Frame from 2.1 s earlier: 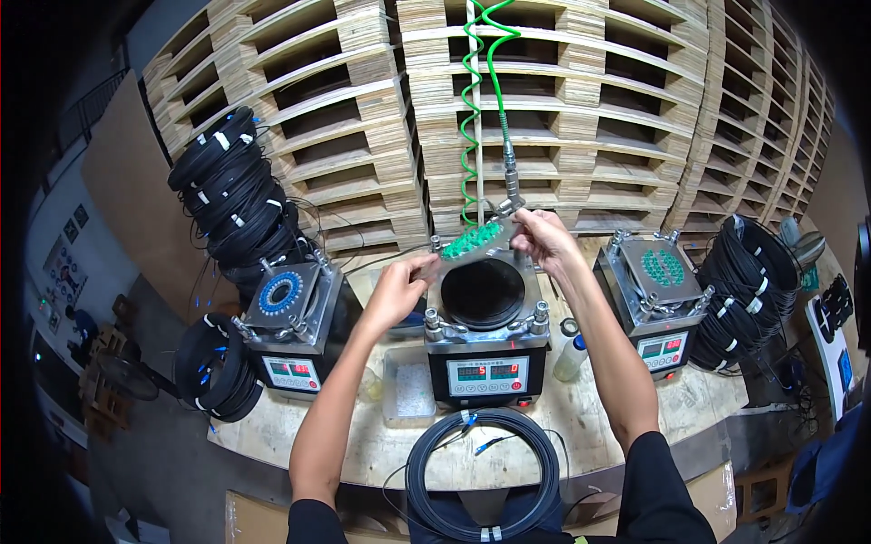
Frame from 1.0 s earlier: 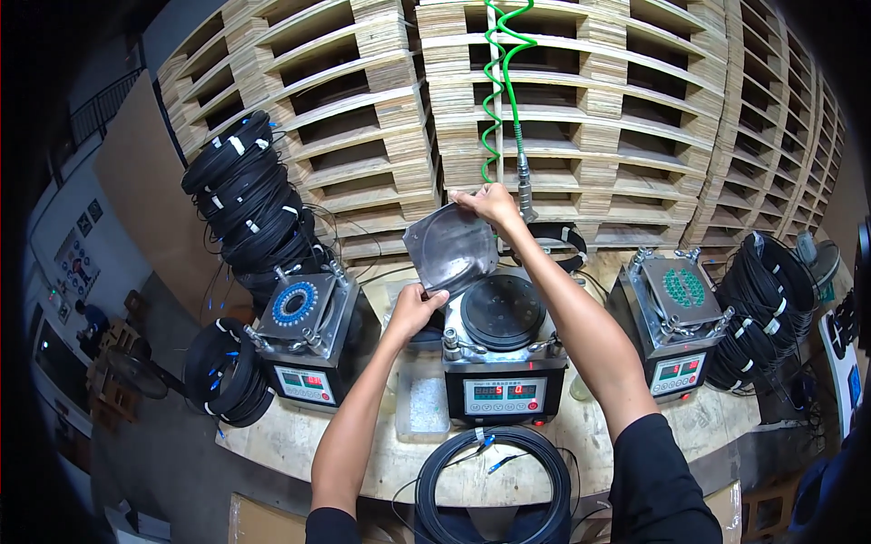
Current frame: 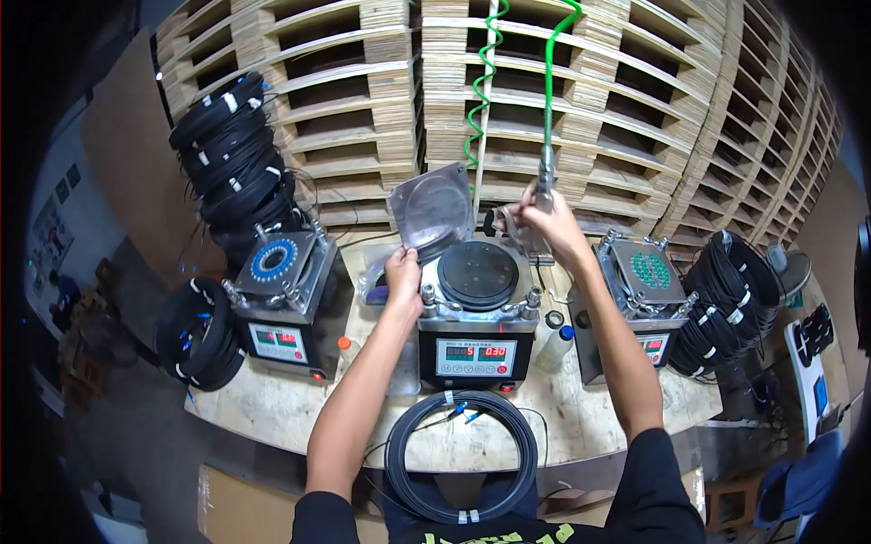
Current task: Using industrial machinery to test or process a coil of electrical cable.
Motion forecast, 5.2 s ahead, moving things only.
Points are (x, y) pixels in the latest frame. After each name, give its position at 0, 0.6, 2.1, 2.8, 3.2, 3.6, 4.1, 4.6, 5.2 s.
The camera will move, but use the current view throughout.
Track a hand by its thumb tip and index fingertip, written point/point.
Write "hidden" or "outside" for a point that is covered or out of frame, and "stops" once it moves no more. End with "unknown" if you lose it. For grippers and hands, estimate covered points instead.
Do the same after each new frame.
metal spray gun on green hose: (539, 208) (575, 278) (456, 241) (515, 212) (586, 252) (606, 286) (612, 299) (586, 293) (573, 303)
dark round polishing pad: (478, 272) (478, 272) (478, 272) (478, 272) (478, 272) (488, 275) (470, 268) (454, 236) (455, 233)
left hand: (418, 248)/(424, 244) (417, 253)/(419, 249) (426, 267)/(421, 245) (422, 258)/(420, 246) (449, 247)/(441, 227) (489, 296)/(492, 253) (471, 249)/(474, 231) (440, 236)/(441, 243) (438, 235)/(442, 238)
right hand: (527, 211)/(523, 202) (562, 276)/(556, 269) (477, 223)/(482, 225) (517, 203)/(516, 201) (568, 248)/(567, 244) (575, 285)/(574, 282) (568, 293)/(568, 292) (549, 282)/(550, 284) (548, 292)/(550, 291)

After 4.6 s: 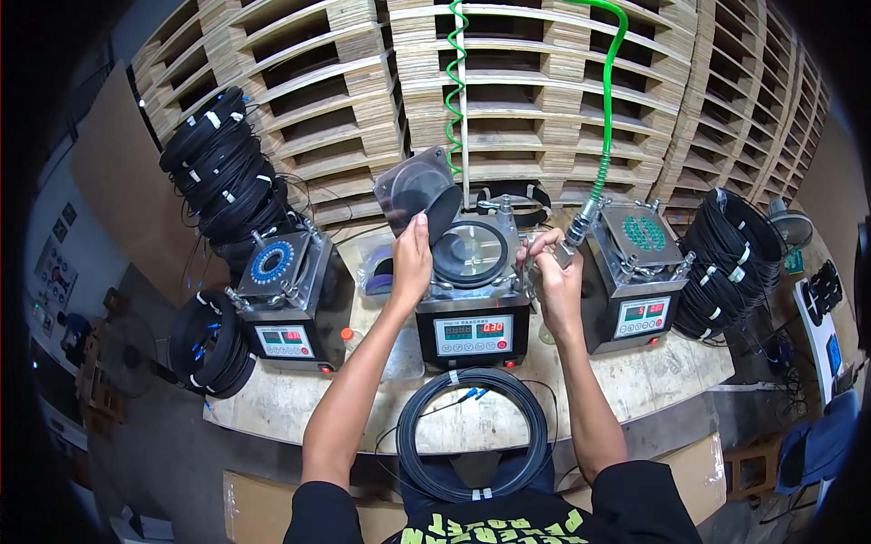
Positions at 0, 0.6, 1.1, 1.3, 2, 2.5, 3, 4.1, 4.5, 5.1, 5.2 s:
metal spray gun on green hose: (558, 254) (555, 265) (530, 246) (539, 237) (526, 232) (560, 245) (566, 205) (490, 167) stops
dark round polishing pad: (438, 216) (438, 214) (439, 215) (429, 217) (456, 202) (469, 249) stops
clear plastic bottle with blue cap: (548, 332) (548, 332) (548, 332) (548, 332) (548, 332) (548, 332) (548, 332) (548, 332) (562, 317) (513, 235) (498, 240)
left hand: (422, 217)/(426, 225) (420, 216)/(427, 220) (420, 216)/(426, 225) (418, 217)/(425, 228) (435, 210)/(434, 198) (452, 270)/(455, 261) (431, 241)/(435, 240) (394, 235)/(404, 233) (398, 232)/(408, 233) (404, 234)/(413, 235) (404, 235)/(414, 236)
right hand: (534, 251)/(534, 253) (534, 261)/(535, 260) (509, 241)/(511, 239) (517, 230)/(521, 226) (505, 246)/(498, 243) (539, 252)/(536, 247) (549, 205)/(545, 204) (571, 269)/(565, 242) (543, 329)/(564, 303) (530, 258)/(530, 217) (523, 259)/(516, 220)

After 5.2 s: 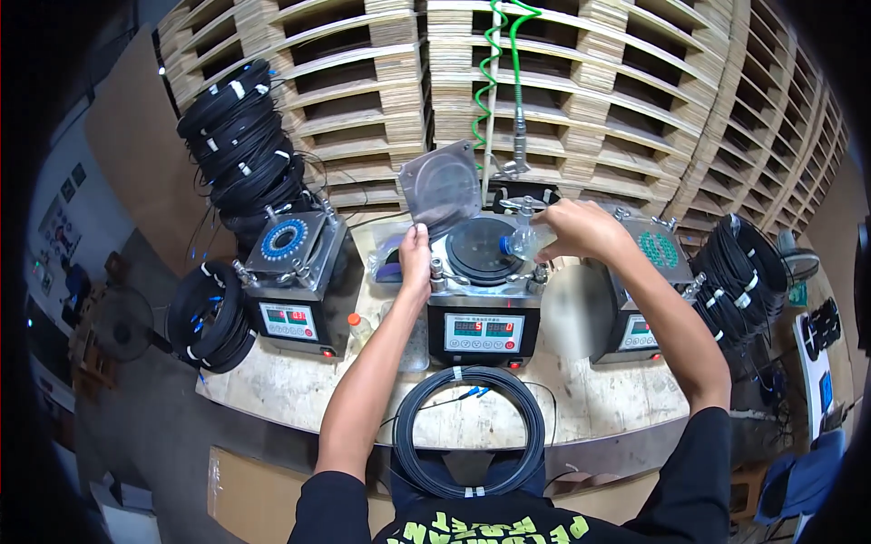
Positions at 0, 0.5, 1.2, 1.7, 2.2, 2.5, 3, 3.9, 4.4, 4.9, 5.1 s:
square metal fixture plate with green connectors: (441, 188) (439, 189) (441, 190) (446, 188) (443, 187) (446, 189) (441, 187) (434, 195) (457, 212) (490, 223) (487, 227)
clear plastic bottle with blue cap: (531, 241) (471, 231) (498, 245) (501, 219) (497, 246) (524, 229) (573, 327) (569, 334) stops
left hand: (422, 225)/(431, 228) (422, 225)/(432, 228) (422, 225)/(433, 231) (425, 226)/(435, 230) (423, 226)/(432, 228) (425, 226)/(434, 228) (420, 224)/(427, 224) (428, 233)/(429, 231) (437, 239)/(441, 224) (452, 229)/(450, 213) (448, 229)/(451, 216)
right hand: (542, 263)/(538, 223) (495, 245)/(494, 220) (525, 254)/(523, 230) (516, 231)/(519, 209) (505, 260)/(503, 230) (525, 245)/(528, 219) (561, 333)/(573, 309) (432, 143)/(436, 148) (475, 169)/(485, 177) (532, 222)/(535, 199) (528, 227)/(528, 206)

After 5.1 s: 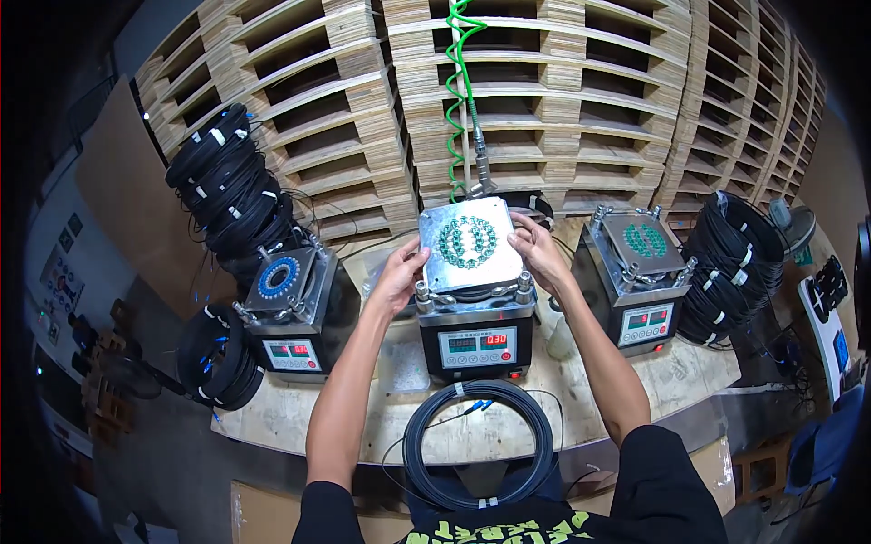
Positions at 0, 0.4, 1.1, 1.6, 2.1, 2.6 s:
left hand: (430, 251)/(432, 238) (431, 254)/(430, 240) (434, 260)/(425, 252) (415, 343)/(410, 331) (434, 425)/(428, 387) (432, 419)/(425, 400)
right hand: (507, 239)/(506, 217) (507, 247)/(510, 225) (506, 251)/(508, 237) (545, 327)/(540, 322) (520, 411)/(529, 386) (520, 410)/(526, 383)

